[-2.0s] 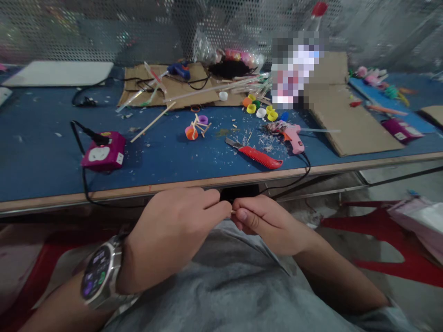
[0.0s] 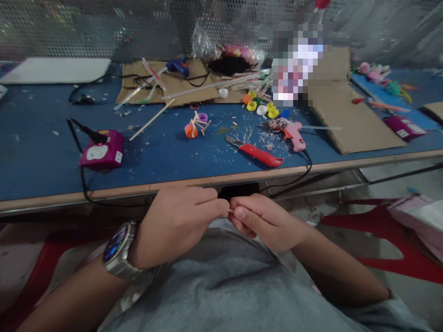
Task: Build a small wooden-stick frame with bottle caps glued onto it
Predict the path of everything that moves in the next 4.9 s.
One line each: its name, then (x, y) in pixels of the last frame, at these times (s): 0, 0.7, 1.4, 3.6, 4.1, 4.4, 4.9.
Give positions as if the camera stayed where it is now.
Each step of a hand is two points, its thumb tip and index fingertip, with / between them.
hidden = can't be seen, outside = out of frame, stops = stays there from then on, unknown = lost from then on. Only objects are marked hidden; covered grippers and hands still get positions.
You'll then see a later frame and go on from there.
red utility knife: (258, 154) (258, 154) (258, 154) (254, 191) (251, 192) (251, 191) (252, 188)
thin wooden stick: (230, 211) (227, 204) (224, 197) (215, 167) (213, 165) (212, 164) (209, 163)
left hand: (215, 203)/(217, 221) (206, 207)/(210, 219) (205, 203)/(212, 209) (205, 176)/(211, 177) (205, 176)/(208, 173) (203, 176)/(206, 173) (200, 169)/(207, 170)
right hand: (231, 217)/(244, 233) (231, 207)/(236, 216) (232, 197)/(230, 207) (257, 207)/(246, 178) (256, 205)/(245, 179) (257, 205)/(246, 179) (254, 198)/(243, 177)

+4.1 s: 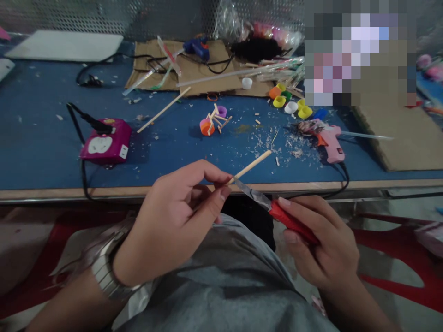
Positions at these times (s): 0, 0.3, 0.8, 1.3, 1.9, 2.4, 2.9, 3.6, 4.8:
red utility knife: (284, 218) (284, 217) (283, 211) (262, 200) (258, 197) (247, 191) (248, 193) (248, 190) (247, 189)
thin wooden stick: (237, 176) (235, 175) (230, 171) stops
left hand: (225, 189)/(229, 187) (222, 189)/(227, 186) (219, 179)/(227, 179) (223, 176)/(227, 183) (228, 197)/(228, 170) (228, 192)/(227, 166) stops
right hand: (283, 229)/(277, 199) (284, 230)/(278, 199) (281, 219)/(271, 193) (262, 211)/(254, 190) (259, 209)/(251, 190) (259, 210)/(245, 181) (260, 210)/(247, 179) (260, 207)/(245, 178) (261, 202)/(246, 175)

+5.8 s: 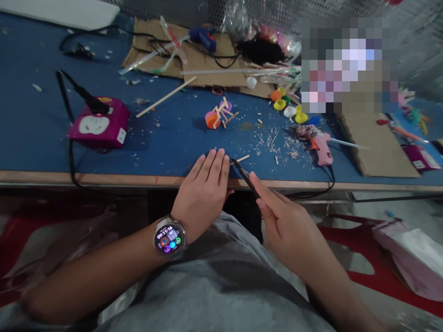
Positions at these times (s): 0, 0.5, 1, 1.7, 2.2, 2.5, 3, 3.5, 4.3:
red utility knife: (252, 184) (252, 184) (245, 177) (248, 182) (244, 176) (288, 171) (290, 157) (303, 163) (303, 163)
thin wooden stick: (232, 163) (231, 162) (229, 159) (229, 160) (228, 157) (231, 159) (232, 169) (266, 197) (284, 218)
left hand: (230, 186)/(228, 157) (231, 185)/(229, 157) (230, 186)/(227, 156) (230, 186)/(228, 156) (231, 185)/(229, 155) (236, 189)/(227, 157) (222, 171)/(225, 171) (247, 200)/(244, 193) unknown
right hand: (263, 203)/(249, 174) (261, 197)/(248, 170) (253, 189)/(242, 163) (259, 198)/(246, 170) (250, 189)/(240, 163) (285, 182)/(278, 153) (293, 162)/(287, 149) (270, 194)/(256, 196) (290, 207)/(274, 210)

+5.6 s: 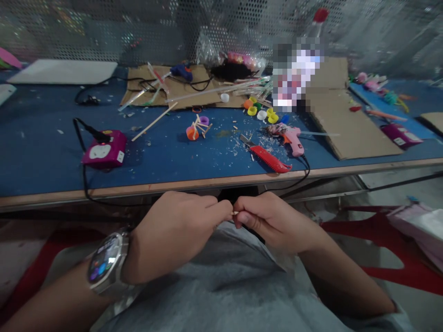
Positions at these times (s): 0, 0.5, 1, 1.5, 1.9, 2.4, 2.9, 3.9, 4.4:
thin wooden stick: (233, 213) (223, 204) (188, 153) (165, 147) stops
short wooden stick piece: hidden (242, 205) (249, 187) (236, 182) (221, 175) (212, 175) (242, 224) (189, 169) (198, 164)
left hand: (211, 209)/(214, 227) (218, 206)/(213, 216) (187, 158)/(190, 158) (214, 175)/(216, 166) (215, 176)/(216, 179) (205, 175)/(210, 180) (238, 220)/(235, 227) (181, 169)/(189, 178) (191, 165)/(196, 172)
right hand: (234, 219)/(240, 232) (243, 210)/(236, 218) (245, 189)/(236, 190) (238, 185)/(232, 183) (259, 180)/(249, 182) (246, 206)/(239, 201) (227, 221)/(228, 224) (234, 225)/(231, 224) (240, 220)/(240, 210)

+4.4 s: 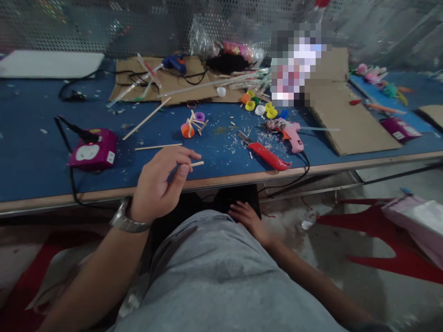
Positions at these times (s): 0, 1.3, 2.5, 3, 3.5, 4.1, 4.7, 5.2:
red utility knife: (266, 155) (266, 155) (250, 166) (237, 174) (233, 175) (233, 177) (229, 178) (228, 174)
short wooden stick piece: (195, 164) (176, 156) (207, 161) (210, 161) stops
left hand: (186, 166)/(192, 172) (170, 159)/(174, 162) (204, 163)/(207, 162) (207, 165)/(210, 165) (209, 167)/(211, 166) stops

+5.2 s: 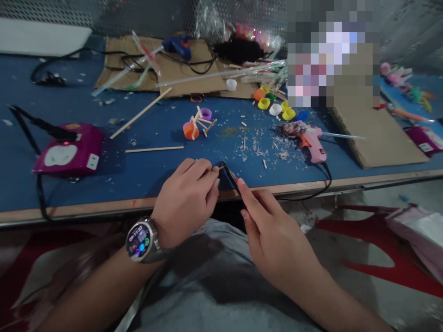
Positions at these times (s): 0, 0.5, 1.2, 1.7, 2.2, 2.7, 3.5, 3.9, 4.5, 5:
red utility knife: (239, 189) (241, 192) (246, 191) (245, 190) (238, 190) (235, 185) (236, 186) (249, 195) (273, 158) (274, 145)
left hand: (217, 180)/(221, 176) (216, 181)/(220, 175) (216, 181)/(217, 168) (215, 182)/(216, 167) (214, 181)/(216, 168) (213, 181)/(218, 171) (212, 181)/(217, 171) (211, 181)/(217, 170) (211, 173)/(212, 180) (203, 166)/(224, 158)
right hand: (250, 216)/(236, 183) (250, 217)/(237, 185) (253, 211)/(243, 180) (249, 211)/(240, 180) (245, 212)/(234, 181) (242, 212)/(232, 182) (243, 211)/(231, 183) (258, 210)/(243, 183) (276, 164)/(267, 148) (277, 153)/(269, 139)

